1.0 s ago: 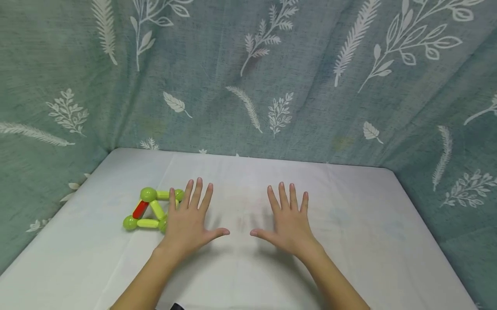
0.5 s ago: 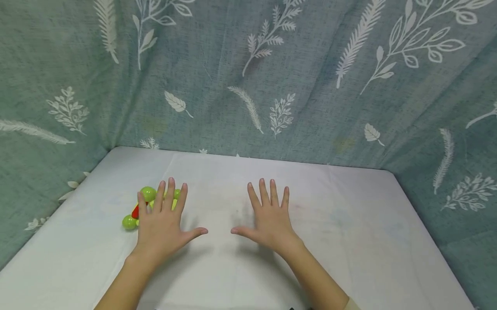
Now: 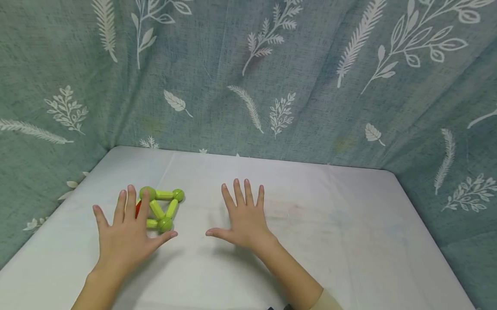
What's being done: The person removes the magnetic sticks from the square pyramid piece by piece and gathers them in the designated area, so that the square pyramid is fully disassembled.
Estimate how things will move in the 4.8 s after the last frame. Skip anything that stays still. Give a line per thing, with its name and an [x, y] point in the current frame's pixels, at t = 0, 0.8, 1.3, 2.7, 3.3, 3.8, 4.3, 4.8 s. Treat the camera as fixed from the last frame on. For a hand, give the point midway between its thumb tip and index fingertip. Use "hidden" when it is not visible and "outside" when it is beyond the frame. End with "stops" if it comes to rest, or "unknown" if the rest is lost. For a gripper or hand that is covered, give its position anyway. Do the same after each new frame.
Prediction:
green magnetic ball: [148, 194] [148, 194] [148, 194] [193, 199] [218, 208] [240, 214] [263, 224] [267, 229]
green magnetic ball: [129, 223] [129, 223] [130, 223] [176, 227] [199, 236] [219, 244] [241, 253] [247, 263]
green magnetic ball: [165, 225] [165, 225] [166, 224] [211, 227] [234, 238] [255, 245] [277, 257] [285, 260]
green magnetic ball: [179, 195] [179, 195] [179, 195] [217, 198] [238, 206] [258, 211] [278, 221] [278, 223]
green magnetic ball: hidden hidden hidden [183, 197] [206, 204] [225, 209] [244, 217] [244, 226]
red magnetic stick: [138, 208] [138, 208] [140, 209] [185, 214] [209, 222] [230, 229] [252, 240] [257, 246]
lime magnetic stick: [165, 195] [165, 195] [165, 195] [207, 198] [230, 206] [251, 213] [272, 222] [275, 225]
lime magnetic stick: [157, 210] [157, 210] [157, 210] [203, 214] [226, 222] [248, 230] [271, 240] [277, 245]
lime magnetic stick: hidden hidden hidden hidden hidden [230, 211] [251, 220] [254, 227]
lime magnetic stick: [152, 224] [152, 224] [148, 223] [194, 227] [217, 237] [238, 244] [259, 254] [266, 260]
lime magnetic stick: [172, 208] [172, 208] [173, 208] [214, 210] [236, 218] [257, 226] [277, 234] [281, 233]
lime magnetic stick: hidden hidden hidden [180, 209] [202, 217] [223, 223] [243, 232] [246, 243]
left hand: [152, 211] [123, 215] [127, 222] [170, 226] [194, 236] [214, 243] [235, 254] [242, 232]
right hand: [206, 207] [172, 216] [161, 221] [202, 226] [225, 234] [247, 243] [268, 249] [268, 250]

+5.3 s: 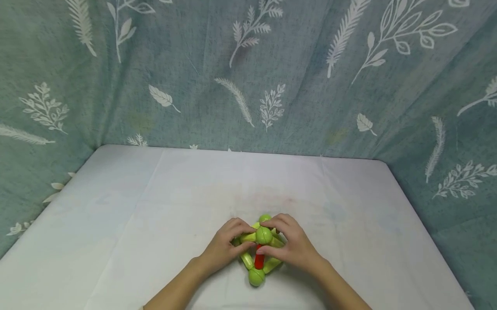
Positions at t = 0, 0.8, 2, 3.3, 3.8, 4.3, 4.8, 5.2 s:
green magnetic ball: [263, 235] [268, 236] [277, 218] [300, 177] stops
green magnetic ball: [256, 276] [261, 281] [253, 280] [245, 270] stops
red magnetic stick: [259, 258] [263, 261] [256, 258] [252, 249] stops
lime magnetic stick: [248, 238] [250, 242] [248, 237] [248, 227] stops
lime magnetic stick: [247, 260] [249, 265] [244, 261] [240, 249] stops
left hand: [246, 240] [248, 244] [244, 240] [239, 230] stops
right hand: [251, 238] [256, 235] [265, 219] [289, 176] [293, 179] [295, 187] [291, 175] [292, 174]

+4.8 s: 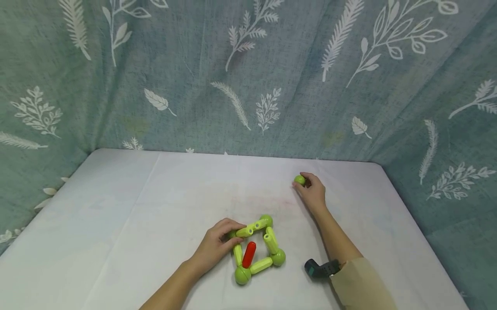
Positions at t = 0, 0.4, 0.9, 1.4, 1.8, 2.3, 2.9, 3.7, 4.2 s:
lime magnetic stick: [260, 225] [260, 225] [260, 225] [260, 223] [261, 222] [267, 214] [282, 202] [302, 210] [302, 206]
right hand: [288, 178] [289, 176] [291, 184] [258, 218] [249, 223] [252, 217] [267, 200] [291, 208] [290, 206]

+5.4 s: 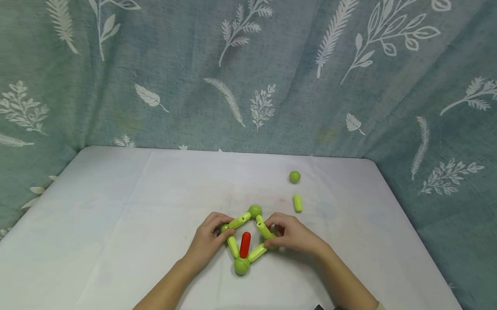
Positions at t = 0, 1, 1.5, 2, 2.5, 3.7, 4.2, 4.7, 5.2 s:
green magnetic ball: [241, 266] [245, 263] [245, 263] [245, 263] [245, 263] [266, 253] [277, 241] [280, 231] [280, 217]
green magnetic ball: [271, 240] [272, 236] [272, 236] [272, 236] [272, 236] [271, 215] [259, 208] [255, 206] [252, 205]
green magnetic ball: [255, 211] [252, 208] [252, 208] [252, 208] [252, 208] [241, 205] [227, 218] [228, 226] [231, 230]
green magnetic ball: [225, 228] [224, 228] [224, 228] [224, 229] [224, 228] [231, 236] [243, 251] [254, 252] [263, 249]
red magnetic stick: [245, 245] [246, 241] [246, 241] [246, 241] [246, 241] [259, 233] [271, 224] [276, 217] [286, 204]
lime magnetic stick: [264, 230] [270, 222] [287, 209] [314, 200] stops
lime magnetic stick: [236, 222] [237, 220] [237, 220] [237, 221] [237, 220] [240, 222] [244, 233] [250, 235] [257, 234]
lime magnetic stick: [258, 252] [260, 248] [260, 248] [260, 248] [260, 248] [269, 236] [264, 220] [265, 217] [266, 211]
lime magnetic stick: [260, 220] [261, 221] [261, 221] [261, 221] [261, 221] [256, 211] [243, 214] stops
lime magnetic stick: [246, 216] [245, 214] [245, 214] [245, 214] [245, 214] [237, 215] [236, 237] [239, 238] [247, 239]
lime magnetic stick: [233, 246] [234, 246] [234, 246] [234, 246] [234, 246] [248, 243] [260, 244] [268, 239] [273, 231]
right hand: [254, 238] [257, 227] [276, 209] [301, 200] [299, 202] [249, 235] [259, 228] [264, 220] [272, 207]

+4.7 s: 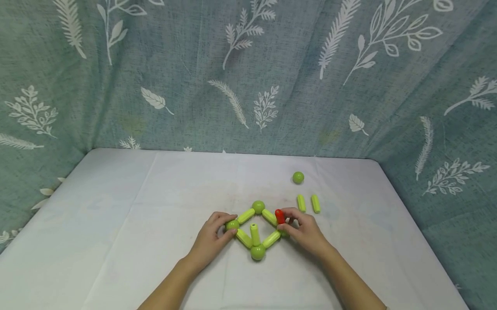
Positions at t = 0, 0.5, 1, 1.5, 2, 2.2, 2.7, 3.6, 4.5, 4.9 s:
green magnetic ball: [284, 232] [284, 217] [286, 221] [285, 220] [282, 215] [282, 215] [282, 215] [273, 204] [273, 205] [269, 202]
green magnetic ball: [259, 207] [256, 205] [257, 206] [255, 206] [252, 204] [252, 204] [252, 204] [241, 208] stops
green magnetic ball: [232, 226] [235, 231] [236, 232] [236, 231] [235, 231] [235, 230] [235, 231] [242, 242] stops
green magnetic ball: [258, 252] [268, 249] [268, 250] [268, 250] [268, 246] [268, 246] [268, 246] [278, 238] [277, 238] [276, 234]
red magnetic stick: [280, 217] [290, 204] [294, 200] [311, 194] [330, 198] [330, 199] [329, 202] stops
lime magnetic stick: [255, 235] [261, 234] [264, 234] [263, 234] [262, 230] [262, 230] [262, 230] [269, 225] [286, 209] [328, 200]
lime magnetic stick: [269, 217] [270, 211] [271, 213] [270, 212] [267, 209] [267, 209] [267, 209] [257, 207] stops
lime magnetic stick: [244, 239] [251, 239] [252, 240] [252, 240] [251, 238] [251, 238] [251, 238] [259, 239] stops
lime magnetic stick: [272, 239] [277, 232] [277, 234] [277, 233] [275, 229] [275, 229] [275, 229] [273, 213] [274, 220] [272, 217]
left hand: [229, 223] [233, 230] [233, 231] [233, 231] [232, 230] [232, 230] [232, 231] [237, 242] stops
right hand: [268, 221] [276, 207] [280, 202] [301, 193] [318, 197] [317, 199] [320, 197] [259, 228] [272, 207] [313, 199]

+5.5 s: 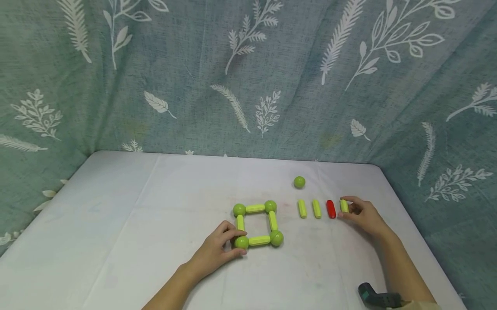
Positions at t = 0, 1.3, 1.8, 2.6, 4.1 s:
green magnetic ball: [239, 210] [232, 224] stops
green magnetic ball: [242, 244] [248, 257] stops
green magnetic ball: [276, 239] [278, 239] [281, 241] [317, 181] [313, 182]
lime magnetic stick: [255, 208] [247, 216] stops
left hand: [237, 244] [240, 257] [241, 256] [240, 256] [223, 222]
right hand: [329, 206] [264, 240] [264, 243] [305, 180] [303, 181]

